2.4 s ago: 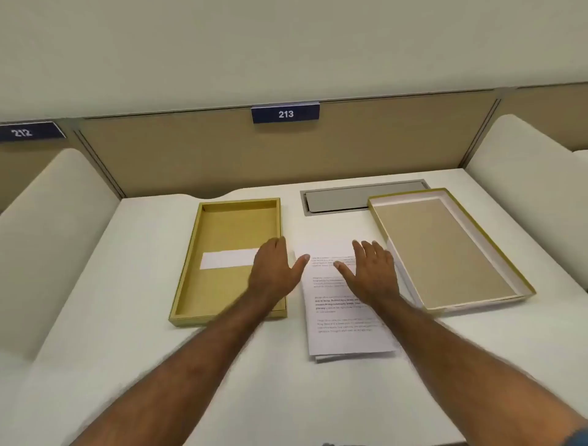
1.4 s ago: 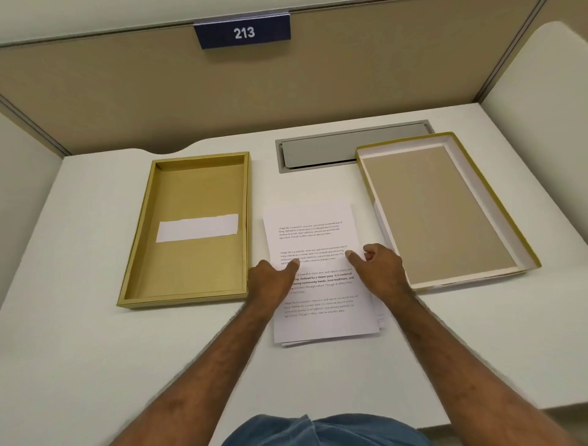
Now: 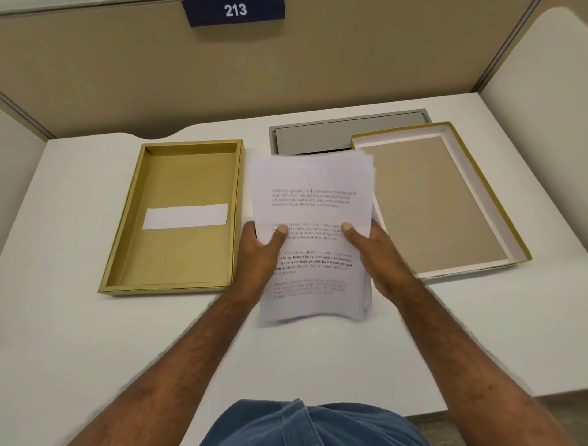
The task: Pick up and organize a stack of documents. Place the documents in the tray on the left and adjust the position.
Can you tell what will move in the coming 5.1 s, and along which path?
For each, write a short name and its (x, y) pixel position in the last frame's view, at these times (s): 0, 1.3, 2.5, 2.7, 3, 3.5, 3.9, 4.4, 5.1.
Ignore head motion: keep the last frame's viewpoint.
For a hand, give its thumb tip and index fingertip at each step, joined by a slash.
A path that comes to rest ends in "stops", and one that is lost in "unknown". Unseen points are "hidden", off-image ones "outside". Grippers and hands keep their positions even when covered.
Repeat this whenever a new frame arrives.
stack of printed documents: (314, 237) (320, 231) (322, 221) (323, 222) (321, 223) (276, 232) (184, 224) (175, 208) (171, 211)
left hand: (285, 225)/(272, 221) (297, 235)/(281, 212) (291, 237)/(277, 216) (290, 239)/(278, 216) (289, 240)/(273, 215) (236, 234)/(233, 235) (145, 216)/(158, 230) (149, 204)/(153, 215) (153, 242)/(140, 223)
right hand: (345, 225)/(339, 213) (346, 238)/(360, 211) (349, 241)/(350, 222) (351, 241)/(350, 223) (349, 254)/(347, 236) (306, 254)/(300, 240) (213, 237)/(212, 230) (196, 222)/(195, 219) (197, 227)/(224, 215)

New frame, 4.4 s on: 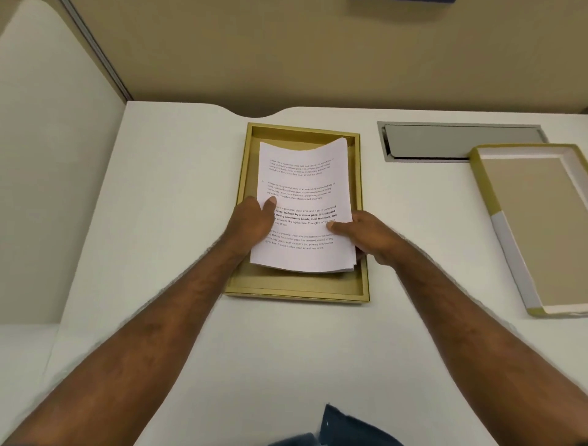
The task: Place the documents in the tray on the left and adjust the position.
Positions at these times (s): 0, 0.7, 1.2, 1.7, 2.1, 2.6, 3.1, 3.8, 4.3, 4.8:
left hand: (273, 197)/(263, 208) (284, 242)/(259, 217) (272, 277)/(254, 215) (270, 273)/(254, 217) (289, 214)/(259, 204) (288, 185)/(263, 183) (282, 156)/(276, 139) (280, 162)/(276, 144) (288, 265)/(257, 224) (285, 278)/(253, 229)
right hand: (328, 224)/(326, 221) (333, 231)/(355, 220) (339, 279)/(330, 226) (327, 278)/(327, 228) (315, 212)/(348, 186) (318, 196)/(348, 175) (322, 162)/(334, 139) (317, 180)/(332, 148) (326, 262)/(347, 226) (319, 268)/(356, 244)

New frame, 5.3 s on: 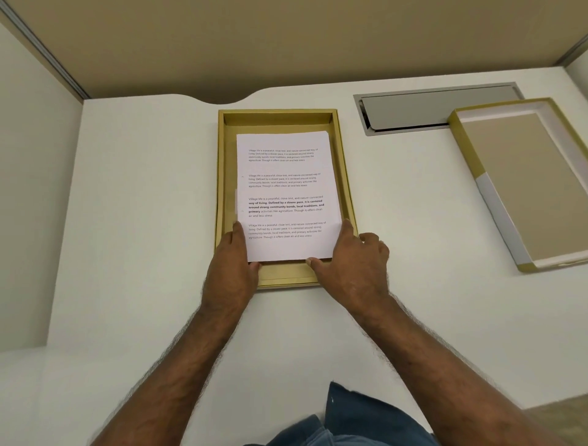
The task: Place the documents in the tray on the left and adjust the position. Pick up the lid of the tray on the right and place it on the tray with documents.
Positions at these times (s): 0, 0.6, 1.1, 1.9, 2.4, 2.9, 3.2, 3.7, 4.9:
gold box tray: (284, 196) (284, 196) (287, 199) (291, 197) (280, 208) stops
yellow box lid: (533, 181) (533, 181) (533, 181) (533, 181) (533, 181) (522, 184) (532, 177) (506, 148) (352, 140)
left hand: (258, 261)/(233, 222) (266, 262)/(240, 223) (235, 265)/(203, 247) (254, 265)/(218, 253) (431, 219)/(405, 206) (499, 219)/(469, 212) (496, 219)/(478, 226) (469, 214)/(459, 228) (296, 220)/(289, 215)
right hand: (311, 255)/(349, 224) (323, 259)/(344, 223) (325, 282)/(357, 231) (355, 281)/(371, 233) (507, 223)/(531, 208) (517, 229)/(516, 222) (537, 216)/(535, 211) (551, 201)/(535, 207) (477, 183)/(445, 187)

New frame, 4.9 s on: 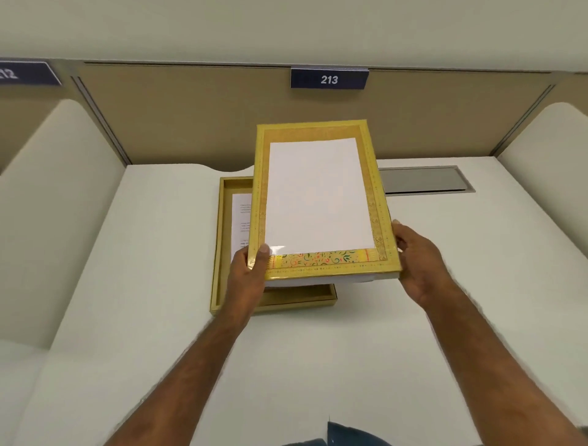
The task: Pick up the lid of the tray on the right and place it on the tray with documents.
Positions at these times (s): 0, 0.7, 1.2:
yellow box lid: (321, 199) (272, 230) (272, 238)
left hand: (264, 245)/(263, 245) (217, 273)/(214, 277) (213, 286)/(213, 297)
right hand: (393, 224)/(372, 226) (321, 252)/(318, 265) (320, 259)/(317, 268)

